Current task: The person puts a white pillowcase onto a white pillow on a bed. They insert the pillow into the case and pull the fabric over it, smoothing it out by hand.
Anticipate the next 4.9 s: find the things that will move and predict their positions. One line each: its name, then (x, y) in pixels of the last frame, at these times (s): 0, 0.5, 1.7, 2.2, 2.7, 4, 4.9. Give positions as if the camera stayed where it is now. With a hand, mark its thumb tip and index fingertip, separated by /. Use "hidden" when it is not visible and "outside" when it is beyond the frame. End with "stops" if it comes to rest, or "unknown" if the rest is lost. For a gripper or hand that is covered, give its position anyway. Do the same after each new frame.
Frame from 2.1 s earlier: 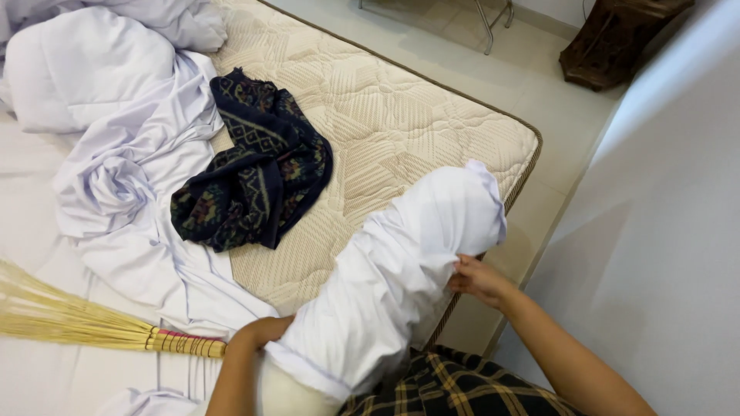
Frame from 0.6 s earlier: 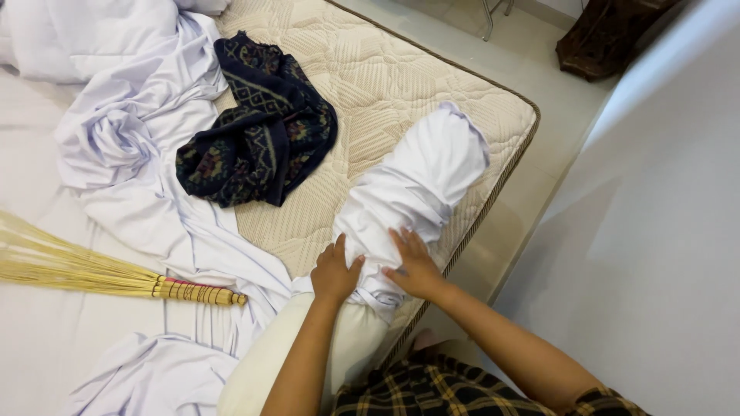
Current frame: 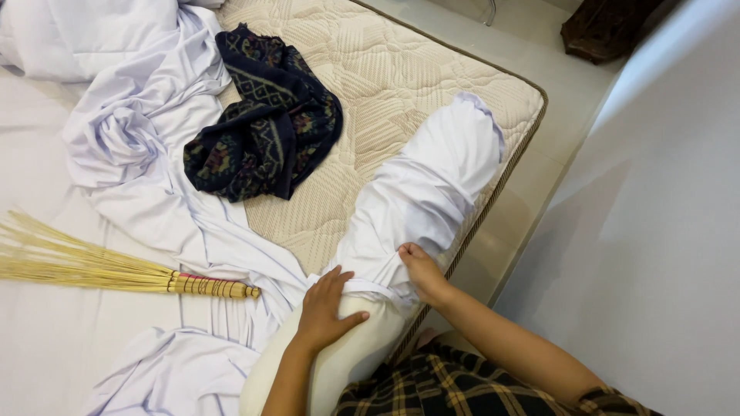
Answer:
white bolster pillowcase: (416, 199) (411, 209) (392, 201) (388, 197) (363, 205) (341, 189) (341, 179)
cream-white bolster pillow: (335, 352) (335, 355) (297, 364) (297, 370) (303, 370) (307, 365) (353, 342)
left hand: (369, 316)/(351, 274) (350, 305)/(345, 271) (372, 331)/(371, 313) (355, 317)/(353, 301) (267, 331)/(255, 324) (360, 330)/(338, 304) (291, 288)/(299, 298)
right hand: (403, 252)/(396, 255) (369, 265)/(371, 251) (353, 207)/(358, 213) (354, 242)/(356, 212) (372, 314)/(376, 282) (342, 342)/(351, 344) (376, 256)/(377, 249)

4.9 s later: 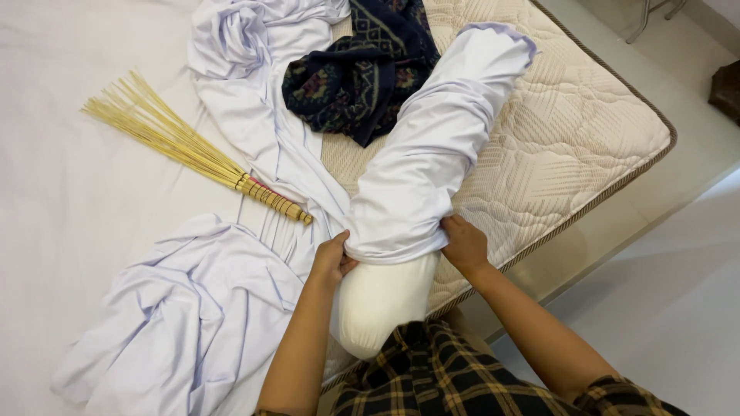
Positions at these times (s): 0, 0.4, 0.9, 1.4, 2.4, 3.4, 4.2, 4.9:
white bolster pillowcase: (434, 144) (433, 160) (424, 173) (431, 163) (441, 159) (459, 164) (449, 161) (464, 180)
cream-white bolster pillow: (385, 303) (373, 317) (374, 332) (390, 318) (403, 318) (393, 310) (408, 319) (408, 327)
left hand: (346, 231)/(348, 243) (336, 264)/(337, 274) (332, 273)/(325, 278) (397, 199)/(396, 205) (406, 230)/(408, 234) (481, 288)/(485, 284) (415, 189)/(417, 187) (415, 221)/(416, 230)
right hand: (439, 233)/(442, 227) (441, 277)/(441, 270) (438, 322)/(429, 307) (443, 230)/(443, 213) (434, 211)/(432, 210) (449, 211)/(461, 212) (460, 200)/(462, 199) (466, 225)/(463, 230)

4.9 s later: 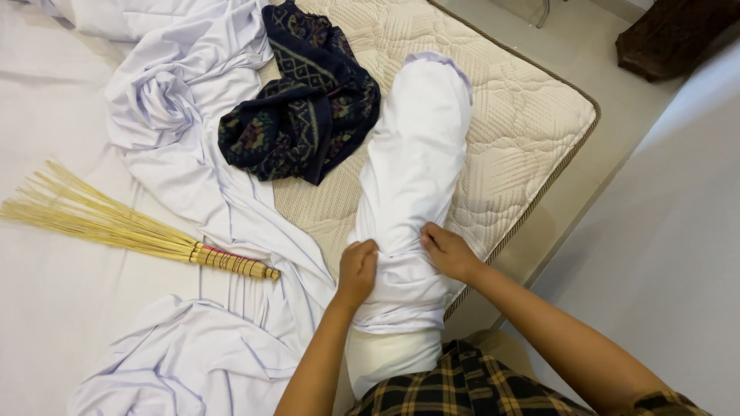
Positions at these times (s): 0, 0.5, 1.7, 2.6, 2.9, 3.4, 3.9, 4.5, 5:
white bolster pillowcase: (410, 196) (428, 176) (371, 183) (465, 183) (430, 169) (418, 161) (424, 164) (437, 174) (439, 196)
cream-white bolster pillow: (393, 356) (411, 346) (373, 344) (436, 341) (398, 329) (396, 321) (393, 320) (393, 337) (392, 368)
left hand: (373, 248)/(377, 256) (401, 315)/(395, 320) (325, 273)/(323, 276) (463, 276)/(451, 245) (378, 254)/(368, 233) (415, 284)/(388, 249) (412, 278)/(392, 253) (403, 237)/(402, 236) (436, 307)/(423, 300)
right hand: (424, 238)/(423, 243) (425, 290)/(439, 290) (402, 213)/(397, 214) (495, 220)/(503, 213) (452, 218)/(448, 202) (433, 193)/(433, 196) (426, 244)/(428, 246) (443, 261)/(443, 259) (456, 248)/(453, 224)

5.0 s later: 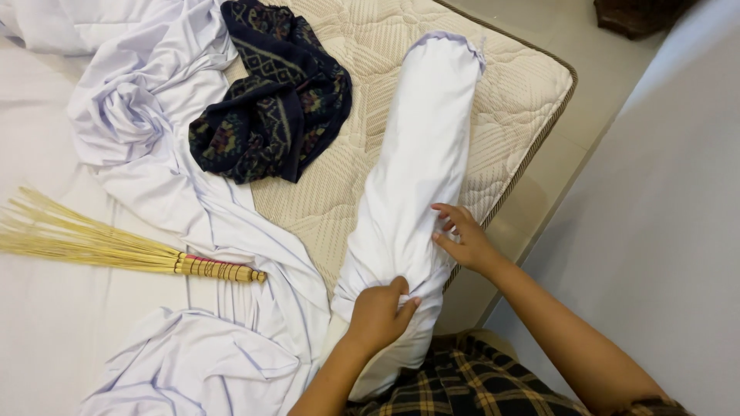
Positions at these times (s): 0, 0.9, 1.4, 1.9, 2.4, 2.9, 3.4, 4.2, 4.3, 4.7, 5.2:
white bolster pillowcase: (414, 187) (415, 183) (407, 182) (391, 170) (390, 151) (384, 151) (375, 182) stops
cream-white bolster pillow: (379, 364) (384, 351) (381, 350) (380, 334) (407, 307) (406, 306) (400, 357) (396, 358) (396, 359) (397, 356) (404, 358)
left hand: (418, 301)/(405, 294) (381, 234)/(381, 241) (382, 264)/(371, 263) (366, 277)/(332, 248) (347, 264)/(340, 247) (381, 269)/(369, 252) (367, 345)/(366, 350) (371, 299)/(365, 279) (374, 278)/(362, 252) (374, 265)/(372, 263) (388, 297)/(386, 302)
right hand: (437, 238)/(432, 214) (423, 238)/(423, 235) (438, 248)/(447, 236) (422, 227)/(421, 231) (432, 248)/(433, 217) (416, 245)/(413, 233) (407, 323)/(408, 310) (415, 275)/(408, 253) (403, 268)/(398, 234) (397, 264)/(395, 250) (401, 278)/(399, 274)

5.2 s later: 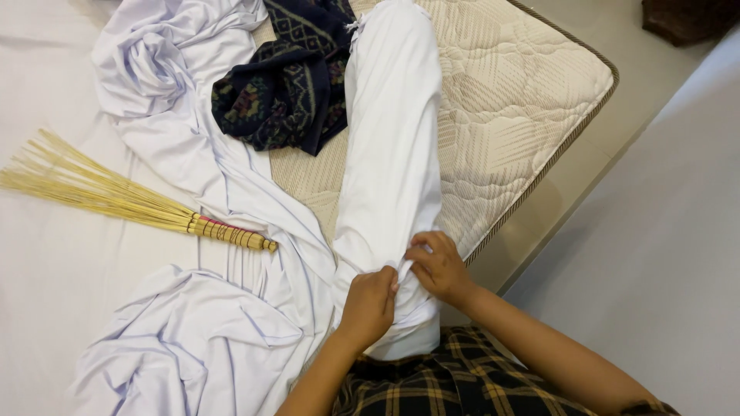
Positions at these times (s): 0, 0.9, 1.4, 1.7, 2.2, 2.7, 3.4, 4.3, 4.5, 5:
white bolster pillowcase: (391, 168) (394, 174) (411, 178) (444, 183) (431, 147) (427, 144) (432, 160) (436, 165) (435, 169) (432, 179)
cream-white bolster pillow: (405, 343) (402, 345) (414, 347) (415, 357) (396, 314) (388, 314) (389, 343) (393, 333) (395, 335) (345, 336)
left hand: (396, 281)/(393, 286) (358, 262)/(357, 256) (403, 232)/(376, 224) (450, 256)/(406, 210) (423, 228)/(409, 194) (385, 256)/(387, 251) (383, 252)/(388, 233) (404, 263)/(404, 260) (406, 273)/(407, 270) (417, 336)/(403, 338)
right hand: (409, 264)/(408, 259) (413, 279)/(425, 287) (452, 205)/(454, 209) (495, 188)/(483, 192) (492, 140)/(486, 144) (425, 244)/(433, 223) (414, 253)/(411, 260) (444, 220)/(442, 218) (441, 235)/(445, 222) (416, 220)/(426, 208)

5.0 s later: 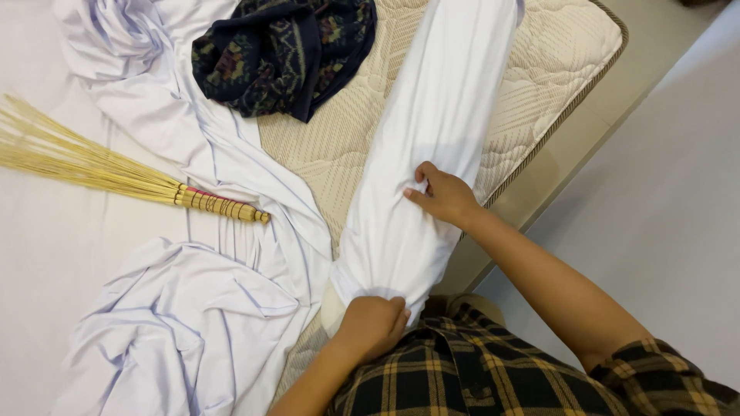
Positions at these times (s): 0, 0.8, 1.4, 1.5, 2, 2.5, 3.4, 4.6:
white bolster pillowcase: (425, 153) (422, 132) (404, 72) (402, 70) (405, 93) (389, 122) (397, 117) (373, 127)
cream-white bolster pillow: (335, 312) (407, 293) (413, 205) (411, 205) hidden hidden hidden hidden
left hand: (408, 312)/(394, 313) (389, 269)/(340, 234) (416, 215)/(394, 178) (418, 222)/(393, 180) (389, 209)/(379, 196) (368, 279)/(364, 267) (388, 251)/(381, 218) (404, 288)/(407, 273)
right hand: (408, 195)/(419, 183) (442, 178)/(437, 189) (427, 173)/(431, 159) (427, 168)/(426, 159) (400, 255)/(408, 257) (403, 281)/(404, 277) (453, 185)/(438, 197) (413, 285)/(417, 280)

